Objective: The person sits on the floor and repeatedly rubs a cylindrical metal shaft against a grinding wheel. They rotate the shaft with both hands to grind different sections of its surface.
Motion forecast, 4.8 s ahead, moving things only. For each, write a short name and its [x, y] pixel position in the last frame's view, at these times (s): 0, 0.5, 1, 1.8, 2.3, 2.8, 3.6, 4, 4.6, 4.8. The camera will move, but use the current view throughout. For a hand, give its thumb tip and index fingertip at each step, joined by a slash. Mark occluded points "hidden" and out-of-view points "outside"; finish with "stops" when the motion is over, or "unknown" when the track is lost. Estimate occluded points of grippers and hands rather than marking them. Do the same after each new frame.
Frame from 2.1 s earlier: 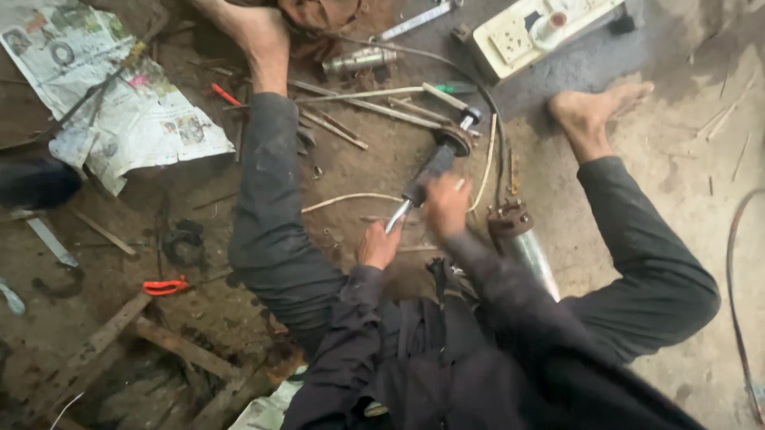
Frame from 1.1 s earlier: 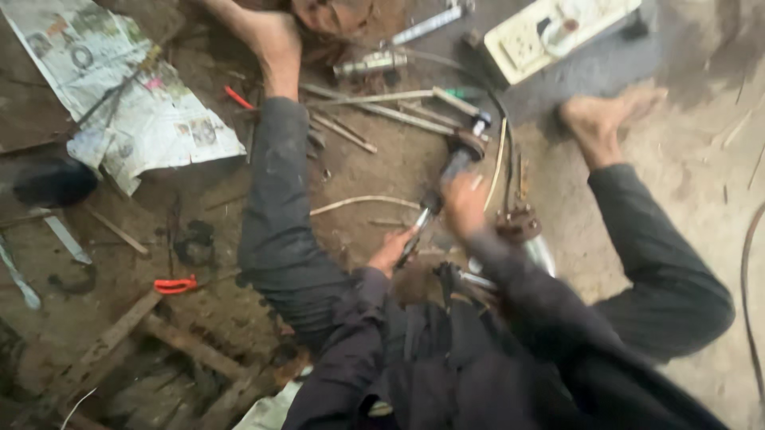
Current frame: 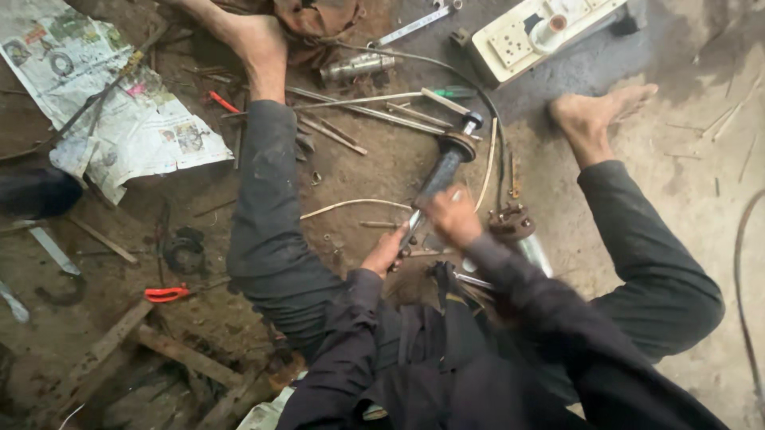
small dark piece of sandpaper: hidden hidden hidden [414, 208] [460, 156] hidden hidden hidden [417, 204] [444, 162]
left hand: [407, 221]/[413, 243] [407, 221]/[406, 236] [405, 225]/[392, 236] [406, 228]/[390, 232] [405, 226]/[391, 233] [401, 226]/[390, 230] [393, 215]/[395, 222] [407, 212]/[420, 229] [409, 204]/[418, 231] [410, 206]/[415, 233]
right hand: [439, 206]/[432, 200] [442, 195]/[435, 186] [430, 209]/[422, 203] [438, 206]/[426, 194] [456, 190]/[446, 174] [436, 191]/[430, 184] [432, 194]/[426, 185] [436, 198]/[424, 190] [435, 197]/[423, 184] [440, 187]/[430, 170]

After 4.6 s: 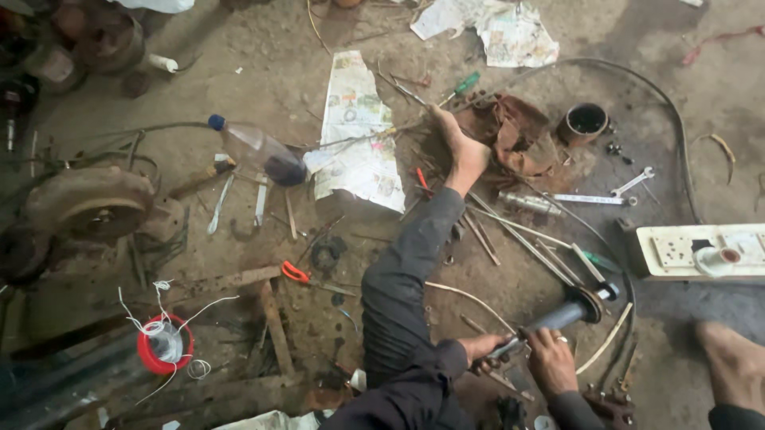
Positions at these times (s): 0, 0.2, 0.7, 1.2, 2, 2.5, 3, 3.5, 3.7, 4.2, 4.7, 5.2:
metal rotor shaft with dark cylinder and flange: [553, 320] [545, 329] [541, 326] [551, 318] [541, 324] [548, 320] [548, 324] [537, 326] [548, 320] [544, 324] [553, 328] [549, 330]
small dark piece of sandpaper: [526, 333] [571, 312] hidden hidden hidden hidden hidden [578, 307] hidden hidden hidden hidden
left hand: [514, 332]/[510, 361] [515, 335]/[505, 362] [522, 333]/[510, 355] [496, 125]/[421, 96] [497, 121]/[429, 90] [509, 141]/[465, 109] [505, 336]/[487, 352] [502, 338]/[483, 340] [502, 339]/[478, 340] [494, 339]/[475, 336] [507, 342]/[511, 361] [514, 340]/[510, 360]
right hand: [547, 337]/[541, 319] [556, 331]/[555, 311] [552, 326]/[548, 308] [538, 323]/[533, 307] [550, 329]/[548, 308] [552, 326]/[551, 306] [533, 338]/[533, 334] [547, 331]/[547, 323] [534, 329]/[533, 325] [516, 350]/[513, 336] [562, 339]/[560, 327] [575, 335]/[572, 318]

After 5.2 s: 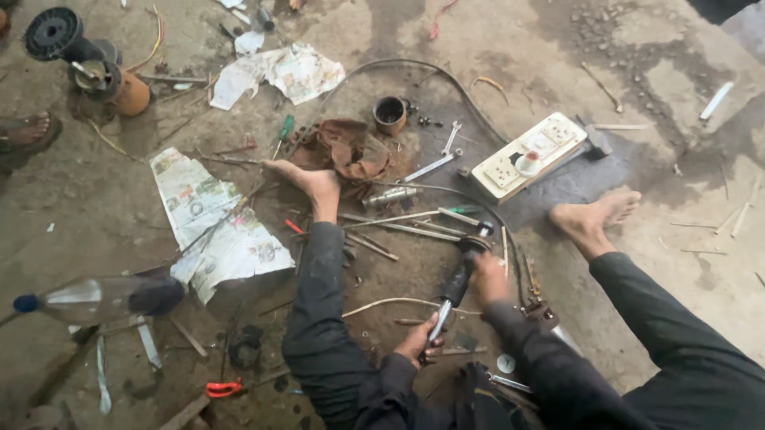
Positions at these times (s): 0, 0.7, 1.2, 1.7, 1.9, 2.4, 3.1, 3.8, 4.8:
metal rotor shaft with dark cylinder and flange: [457, 281] [445, 308] [444, 301] [447, 297] [446, 299] [445, 299] [446, 298] [448, 296] [449, 289]
small dark piece of sandpaper: hidden [476, 325] [455, 293] [437, 325] [442, 308] [453, 268] hidden hidden [437, 315]
left hand: [437, 307]/[445, 325] [429, 355]/[443, 369] [441, 349]/[439, 369] [433, 343]/[441, 359] [434, 341]/[439, 357] [435, 338]/[440, 358] [435, 339]/[438, 354] [437, 342]/[445, 365] [436, 338]/[435, 348]
right hand: [472, 272]/[462, 261] [477, 332]/[470, 322] [459, 298]/[457, 292] [444, 342]/[435, 323] [453, 305]/[444, 292] [457, 299]/[450, 288] [457, 303]/[448, 292] [458, 303]/[452, 296] [455, 307]/[441, 294]

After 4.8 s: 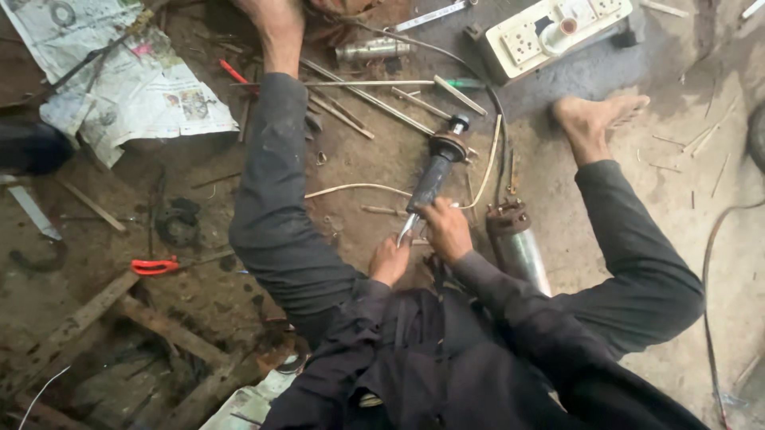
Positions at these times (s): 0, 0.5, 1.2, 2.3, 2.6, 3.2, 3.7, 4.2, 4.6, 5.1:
metal rotor shaft with dark cylinder and flange: [430, 180] [430, 183] [432, 179] [440, 177] [434, 172] stops
small dark piece of sandpaper: [417, 209] hidden hidden hidden [430, 237] [456, 145] hidden hidden hidden hidden
left hand: [411, 230]/[405, 238] [412, 227]/[396, 234] [413, 230]/[408, 243] [428, 225]/[416, 236] [410, 220]/[404, 227] [409, 216]/[407, 226] [408, 215]/[406, 224] [409, 206]/[412, 228] [415, 200]/[409, 214] [417, 204]/[425, 222]
right hand: [437, 202]/[426, 187] [471, 168]/[482, 168] [458, 165]/[471, 133] [412, 229]/[397, 236] [423, 243]/[421, 234] [455, 171]/[453, 160] [452, 171]/[450, 165] [445, 177]/[439, 167] [444, 171]/[435, 158] [453, 157]/[452, 148]

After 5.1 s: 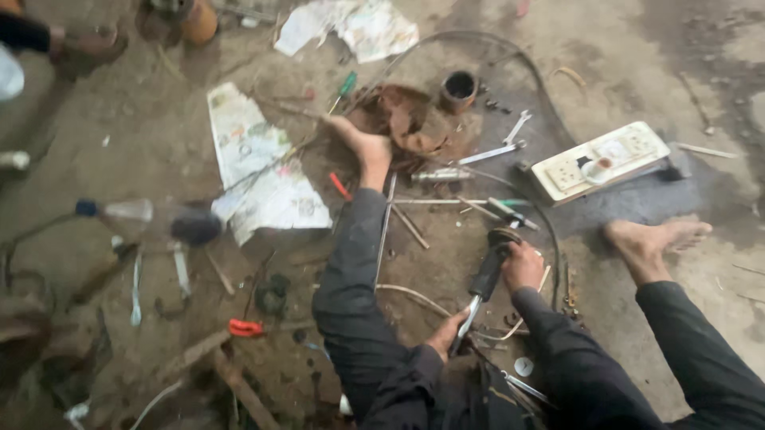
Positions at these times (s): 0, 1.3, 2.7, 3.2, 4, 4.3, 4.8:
small dark piece of sandpaper: hidden [490, 283] [527, 259] [506, 251] [516, 248] [519, 260] [526, 282]
right hand: [503, 263]/[502, 256] [500, 280]/[494, 270] [516, 268]/[517, 258] [503, 267]/[497, 249] [516, 267]/[514, 255] [508, 281]/[505, 270] [537, 283]/[527, 279]

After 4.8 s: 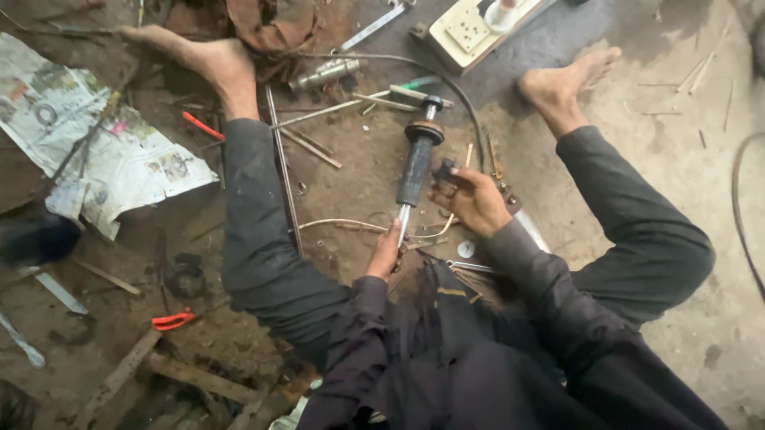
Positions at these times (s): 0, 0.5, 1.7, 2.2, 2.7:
small dark piece of sandpaper: [447, 174] [466, 186] [450, 196] [444, 202] [450, 167]
right hand: [457, 172]/[447, 170] [461, 192]/[458, 184] [449, 199]/[441, 193] [442, 201]/[440, 193] [454, 160]/[448, 165]

